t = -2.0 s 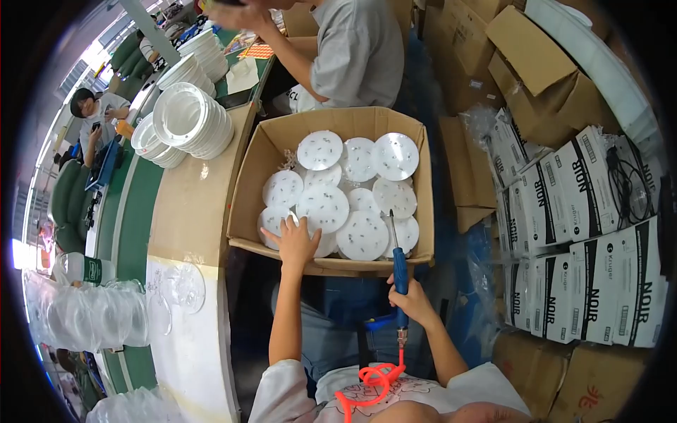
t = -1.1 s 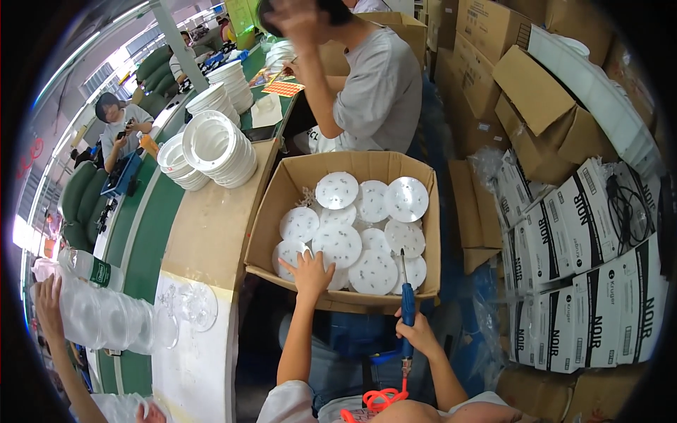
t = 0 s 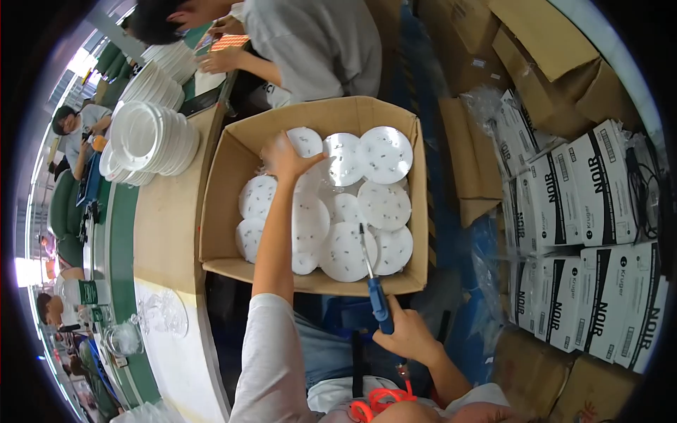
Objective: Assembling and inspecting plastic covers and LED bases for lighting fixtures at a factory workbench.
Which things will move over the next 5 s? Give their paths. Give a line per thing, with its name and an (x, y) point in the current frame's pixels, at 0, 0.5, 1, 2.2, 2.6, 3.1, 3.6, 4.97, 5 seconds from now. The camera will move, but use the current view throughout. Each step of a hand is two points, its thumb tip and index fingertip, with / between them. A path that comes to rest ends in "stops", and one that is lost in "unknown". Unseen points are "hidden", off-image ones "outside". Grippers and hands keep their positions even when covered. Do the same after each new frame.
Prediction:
blue air blow gun with orange coiled hose: (379, 300) (387, 284) (357, 314) (335, 348) (331, 341) (335, 321) (328, 335) (318, 344) (315, 348)
clear cross ornament on white round base: (301, 145) (293, 142) (252, 199) (244, 257) (239, 245) (237, 252) (236, 254) (233, 260) (233, 259)
left hand: (326, 158)/(282, 130) (313, 159)/(288, 131) (218, 217)/(243, 181) (213, 273)/(223, 253) (204, 267)/(215, 242) (205, 272)/(216, 249) (207, 273)/(216, 252) (206, 281)/(214, 259) (206, 281)/(213, 260)
right hand: (378, 329)/(384, 306) (382, 318)/(385, 297) (361, 350)/(345, 332) (340, 365)/(338, 357) (337, 358)/(336, 349) (339, 342)/(339, 334) (335, 353)/(334, 345) (324, 361)/(325, 355) (322, 364)/(324, 357)

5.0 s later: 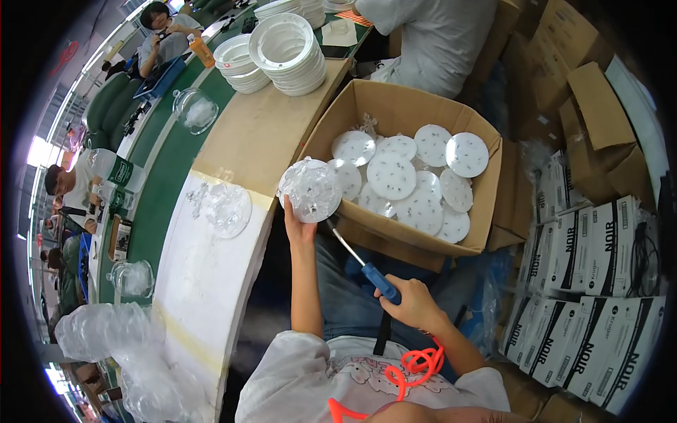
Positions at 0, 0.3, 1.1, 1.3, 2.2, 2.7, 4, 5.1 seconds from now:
blue air blow gun with orange coiled hose: (380, 281) (377, 278) (393, 279) (392, 287) (380, 287) (388, 277) (461, 280) (461, 290)
clear cross ornament on white round base: (311, 189) (305, 190) (302, 196) (311, 196) (309, 197) (307, 198) (198, 268) (203, 265)
right hand: (381, 298)/(383, 293) (382, 295)/(381, 290) (392, 298)/(393, 293) (394, 301)/(395, 296) (383, 307)/(387, 294) (392, 295)/(398, 282) (444, 296)/(443, 288) (446, 305)/(445, 298)

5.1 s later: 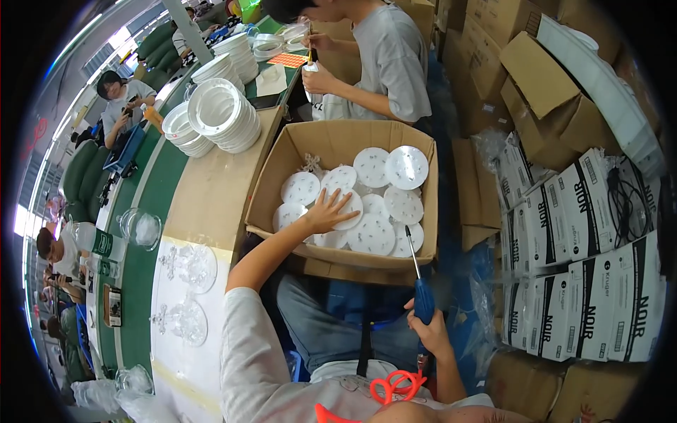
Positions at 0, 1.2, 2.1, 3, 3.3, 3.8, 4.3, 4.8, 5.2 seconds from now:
blue air blow gun with orange coiled hose: (423, 299) (400, 284) (384, 249) (393, 246) (391, 247) (391, 236) (366, 246) (363, 260) (378, 259)
clear cross ornament on white round base: (342, 208) (356, 201) (291, 178) (325, 166) (318, 160) (328, 146) (317, 168) (324, 176) (326, 181)
left hand: (332, 228)/(358, 211) (353, 221)/(371, 209) (261, 184)/(277, 170) (353, 149)/(315, 149) (330, 155)/(309, 145) (335, 169)/(325, 141) (305, 173)/(298, 164) (296, 171)/(312, 165) (297, 172)/(316, 169)
right hand: (411, 317)/(408, 311) (390, 300)/(390, 292) (373, 272)/(370, 266) (383, 267)/(381, 258) (380, 266)/(378, 261) (379, 255)/(377, 248) (367, 265)/(365, 256) (365, 278)/(364, 268) (375, 275)/(377, 269)

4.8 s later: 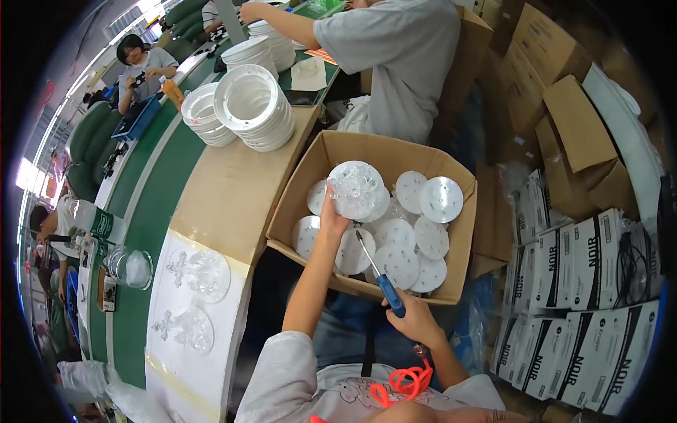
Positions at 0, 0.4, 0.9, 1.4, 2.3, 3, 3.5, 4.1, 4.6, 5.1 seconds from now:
blue air blow gun with orange coiled hose: (389, 293) (404, 294) (414, 318) (384, 344) (356, 335) (416, 314) (394, 293) (410, 290) (420, 276) (409, 281)
clear cross ornament on white round base: (355, 190) (358, 198) (338, 208) (302, 307) (303, 289) (319, 212) (355, 209) (355, 214) (349, 212) (344, 204)
left hand: (327, 182)/(344, 176) (330, 184)/(349, 182) (312, 194)/(327, 194) (277, 306)/(289, 297) (285, 292)/(293, 284) (286, 206)/(302, 199) (337, 189)/(349, 192) (339, 194)/(346, 197) (333, 193)/(341, 197) (322, 192)/(334, 190)
right hand: (389, 311)/(389, 301) (399, 310)/(401, 303) (408, 331)/(409, 323) (390, 356)/(389, 350) (359, 347)/(363, 339) (412, 333)/(411, 324) (395, 309)/(396, 303) (409, 307)/(409, 303) (418, 293)/(421, 288) (414, 298)/(414, 293)

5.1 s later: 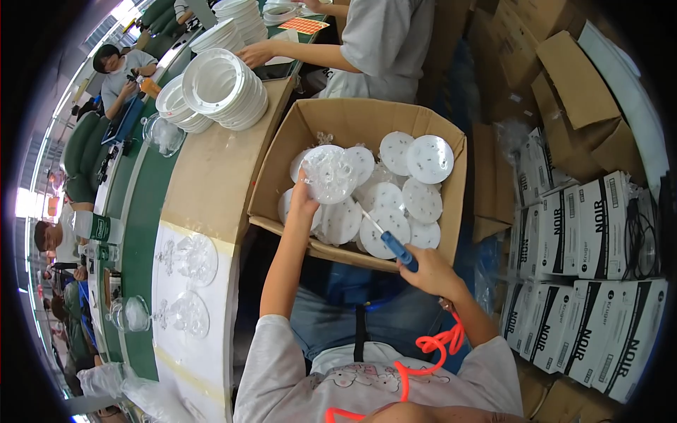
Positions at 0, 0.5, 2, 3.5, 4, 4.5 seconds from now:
blue air blow gun with orange coiled hose: (398, 250) (379, 261) (401, 256) (398, 258) (400, 256) (434, 253)
clear cross ornament on white round base: (329, 174) (332, 177) (305, 171) (204, 196) stops
left hand: (304, 164)/(317, 161) (306, 166)/(321, 161) (275, 167)/(289, 159) (323, 211)/(318, 195) (323, 212)/(316, 202) (324, 211)/(316, 202)
right hand: (403, 268)/(404, 262) (386, 280)/(389, 267) (397, 279)/(396, 271) (390, 278)/(389, 275) (389, 277)/(389, 273) (400, 267)/(402, 252)

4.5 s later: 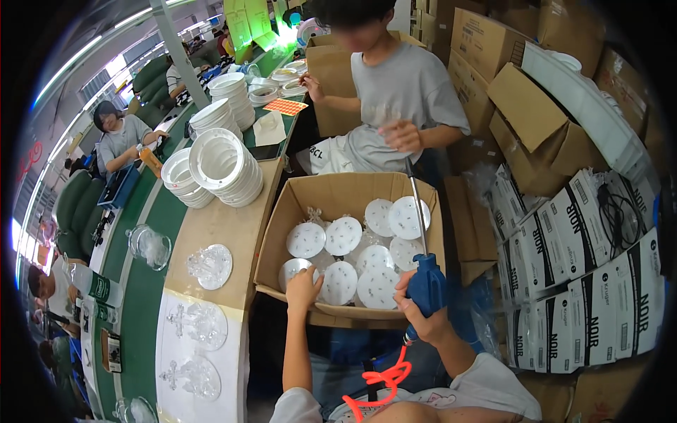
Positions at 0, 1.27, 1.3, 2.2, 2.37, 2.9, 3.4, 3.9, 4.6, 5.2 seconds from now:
blue air blow gun with orange coiled hose: (426, 284) hidden hidden (389, 320) (391, 322) (396, 325) (444, 323) (472, 325) (457, 322) (376, 366)
clear cross ornament on white round base: (408, 217) (408, 217) (408, 217) (408, 217) (408, 217) (408, 217) (408, 217) (398, 218) (346, 228) (308, 340)
left hand: (322, 277)/(313, 269) (314, 277)/(306, 268) (314, 277)/(306, 267) (319, 281)/(311, 272) (320, 282)/(312, 273) (447, 396)/(476, 388) (377, 238)/(370, 212) (407, 234)/(404, 208) (327, 228)/(332, 220) (298, 350)/(294, 339)

